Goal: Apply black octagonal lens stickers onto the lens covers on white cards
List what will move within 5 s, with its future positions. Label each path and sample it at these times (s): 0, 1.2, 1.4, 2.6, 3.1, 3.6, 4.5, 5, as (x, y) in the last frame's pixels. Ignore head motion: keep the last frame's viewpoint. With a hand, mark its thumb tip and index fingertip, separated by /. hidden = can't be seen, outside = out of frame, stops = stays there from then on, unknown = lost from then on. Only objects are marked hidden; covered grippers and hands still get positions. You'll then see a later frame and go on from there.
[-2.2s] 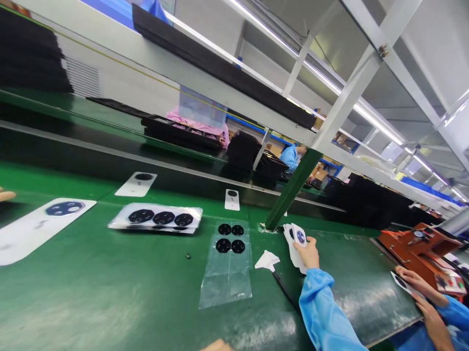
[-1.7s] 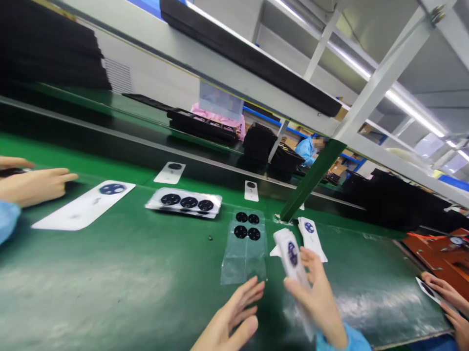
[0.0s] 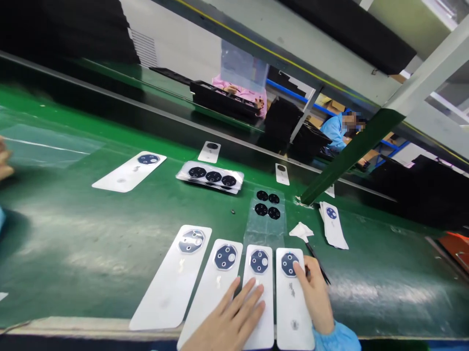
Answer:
white card with lens cover: (213, 292) (213, 282) stops
white card with lens cover: (257, 295) (253, 284) stops
white card with lens cover: (293, 297) (283, 287) stops
left hand: (236, 347)/(265, 306) (246, 339)/(257, 298) (246, 331)/(258, 299) (285, 307)/(284, 303) (289, 299)/(288, 318) (298, 298)/(288, 328) (245, 260)/(259, 255) (249, 262)/(261, 253)

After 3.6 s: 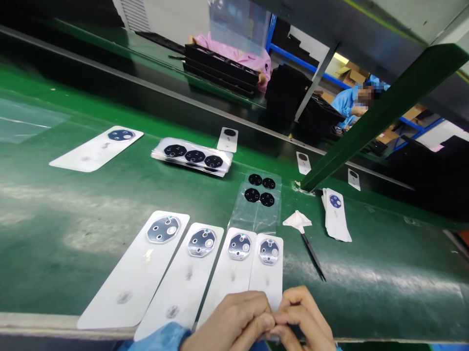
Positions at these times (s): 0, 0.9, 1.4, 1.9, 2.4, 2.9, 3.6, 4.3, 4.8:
white card with lens cover: (229, 278) (229, 278) (229, 278) (228, 281) (210, 284) (229, 275) stops
left hand: (277, 312)/(262, 343) (220, 256)/(242, 249) (225, 258)/(244, 246) (213, 264)/(231, 250) (134, 248)/(155, 236) (139, 241)/(161, 235) (133, 243)/(163, 236) (128, 266)/(153, 258) unknown

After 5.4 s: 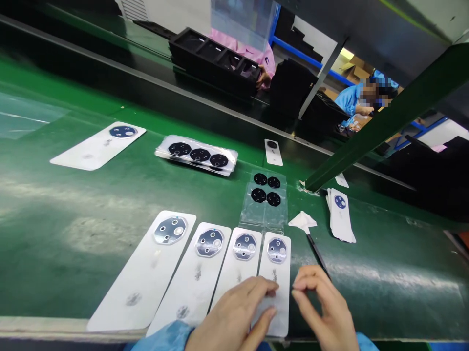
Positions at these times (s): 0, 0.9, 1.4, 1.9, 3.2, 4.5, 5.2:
small black sticker piece: (278, 299) (281, 250) (277, 252) (278, 253) (297, 247) (291, 257) (278, 251)
left hand: (268, 306)/(280, 294) (267, 296)/(276, 280) (263, 295)/(275, 279) (267, 292)/(277, 274) (272, 293)/(279, 273) (270, 290)/(278, 272) (271, 295)/(279, 272)
right hand: (294, 289)/(292, 292) (286, 251)/(282, 255) (284, 252)/(281, 257) (283, 252)/(280, 257) (301, 244)/(299, 247) (289, 258)/(290, 255) (282, 252)/(279, 258)

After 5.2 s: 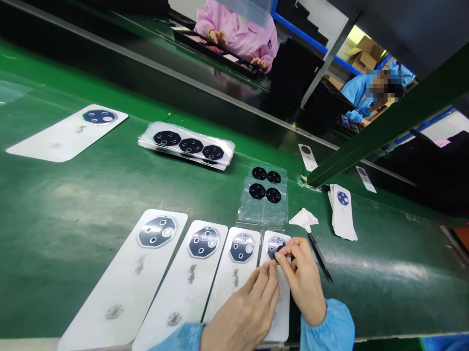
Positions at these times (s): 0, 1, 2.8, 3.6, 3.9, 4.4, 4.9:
small black sticker piece: (278, 253) (283, 240) (245, 260) (243, 251) (253, 242) (232, 245) (232, 244)
left hand: (270, 300)/(278, 275) (266, 299)/(276, 275) outside/(237, 314) (221, 306)/(237, 294) (220, 308)/(236, 297) stops
right hand: (282, 253)/(279, 260) (283, 238)/(281, 247) (249, 261)/(249, 263) (246, 250)/(244, 257) (251, 242)/(250, 249) (238, 244)/(233, 252) (237, 241)/(235, 249)

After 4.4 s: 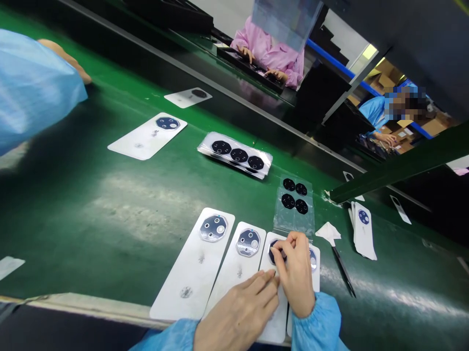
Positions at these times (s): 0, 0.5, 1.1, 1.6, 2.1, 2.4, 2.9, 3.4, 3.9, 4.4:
small black sticker piece: (273, 247) (273, 246) (272, 269) (271, 298) (253, 252) (247, 248) (255, 235) (251, 237) (251, 228) (260, 235)
left hand: (272, 298)/(278, 295) (271, 301)/(279, 296) (269, 321)/(271, 323) (241, 323)/(252, 287) (232, 293)/(247, 279) (233, 288)/(246, 275) (232, 290)/(245, 277) (233, 290)/(245, 280) (236, 289)/(245, 279) (243, 292)/(247, 280)
right hand: (279, 247)/(273, 253) (278, 244)/(276, 251) (270, 307)/(263, 319) (273, 299)/(270, 294) (254, 252)/(254, 256) (254, 248)/(246, 254) (256, 236)/(255, 245) (256, 233)/(254, 239) (251, 228)/(252, 236) (262, 234)/(259, 244)

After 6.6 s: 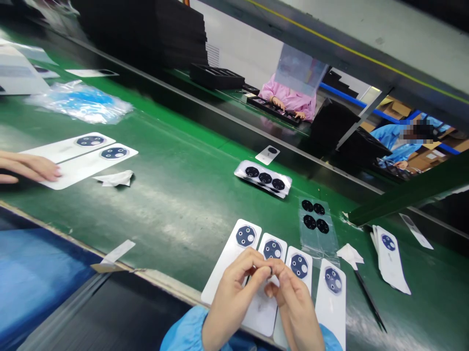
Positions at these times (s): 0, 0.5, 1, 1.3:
small black sticker piece: (270, 270) (263, 290) (249, 288) (254, 244)
left hand: (270, 267)/(273, 278) (260, 280)/(255, 298) (247, 277)/(242, 298) (237, 271)/(246, 256)
right hand: (281, 270)/(264, 277) (268, 291)/(262, 283) (256, 282)/(252, 289) (257, 242)/(255, 249)

